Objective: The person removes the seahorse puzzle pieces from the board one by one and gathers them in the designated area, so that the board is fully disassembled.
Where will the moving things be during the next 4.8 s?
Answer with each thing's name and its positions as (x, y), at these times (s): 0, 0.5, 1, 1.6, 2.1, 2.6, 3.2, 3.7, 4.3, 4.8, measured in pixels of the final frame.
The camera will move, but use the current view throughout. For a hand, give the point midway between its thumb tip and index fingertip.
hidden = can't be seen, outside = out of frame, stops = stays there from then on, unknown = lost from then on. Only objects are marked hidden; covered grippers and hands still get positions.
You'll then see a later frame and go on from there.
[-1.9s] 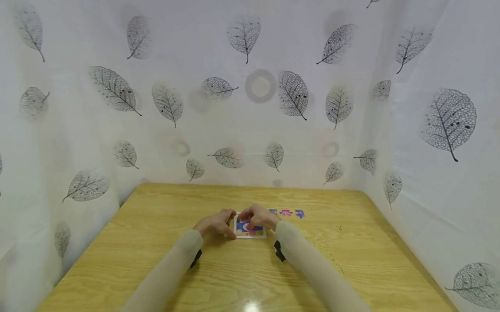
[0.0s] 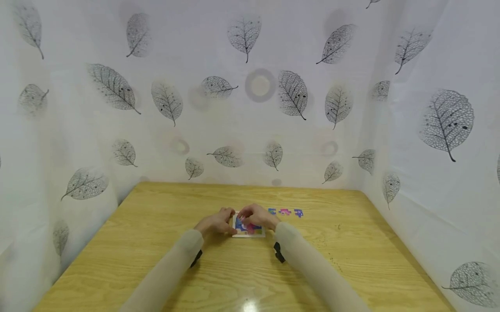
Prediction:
blue and white puzzle piece: (240, 221) (241, 218) (252, 213) (266, 214) (273, 219) (274, 223) stops
right hand: (240, 221) (242, 216) (251, 210) (265, 212) (273, 219) (274, 223) stops

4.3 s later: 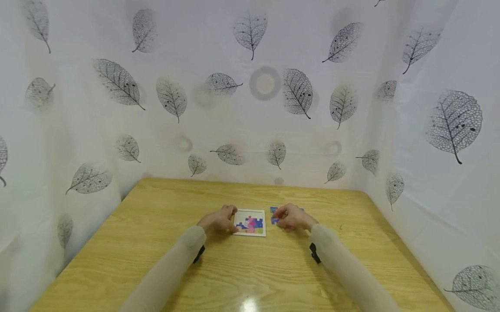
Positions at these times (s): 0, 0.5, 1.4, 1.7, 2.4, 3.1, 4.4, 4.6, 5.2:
right hand: (275, 222) (276, 222) (262, 218) (254, 221) (249, 224) (248, 224) (249, 218) (250, 216) (255, 213)

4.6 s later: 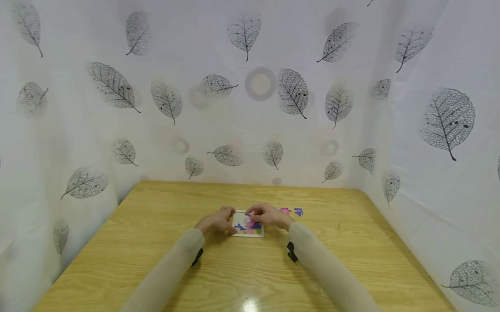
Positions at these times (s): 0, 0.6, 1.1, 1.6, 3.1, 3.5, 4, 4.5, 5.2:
pink puzzle piece: (252, 216) (256, 217) (265, 219) (278, 217) (287, 222) stops
right hand: (248, 217) (253, 214) (264, 212) (277, 211) (286, 218) stops

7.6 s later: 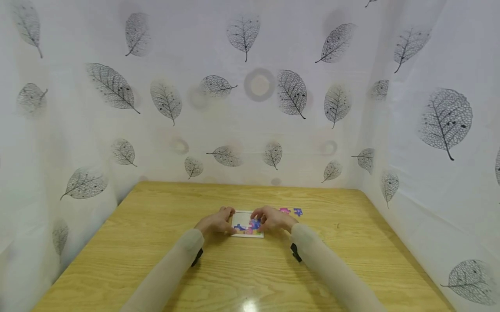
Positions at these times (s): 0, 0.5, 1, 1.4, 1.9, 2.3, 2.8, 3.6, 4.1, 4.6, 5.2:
dark blue puzzle piece with pink tab: (255, 224) (256, 223) (256, 223) (255, 223) (255, 221) (259, 218) (270, 216) (284, 213) (295, 214) (299, 221) (298, 221)
right hand: (254, 226) (254, 226) (255, 224) (254, 224) (253, 222) (255, 218) (269, 215) (285, 212) (295, 215) (299, 221) (300, 221)

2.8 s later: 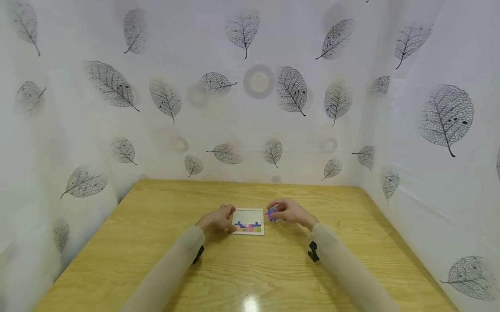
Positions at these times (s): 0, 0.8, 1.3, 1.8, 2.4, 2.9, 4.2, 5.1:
dark blue puzzle piece with pink tab: (270, 214) (284, 211) (295, 212) (299, 219) stops
right hand: (269, 213) (286, 209) (295, 213) (300, 219) (300, 219) (300, 219) (295, 217) (267, 221)

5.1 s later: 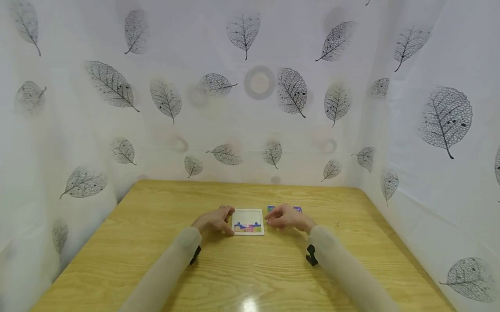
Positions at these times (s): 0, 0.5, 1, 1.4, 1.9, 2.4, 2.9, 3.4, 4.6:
blue and orange puzzle piece: (239, 227) (239, 227) (239, 227) (239, 226) (240, 226) (239, 226) (239, 225) (239, 223) (256, 221)
right hand: (267, 222) (248, 225) (240, 224) (240, 227) (240, 227) (240, 228) (240, 225) (241, 221) (254, 219)

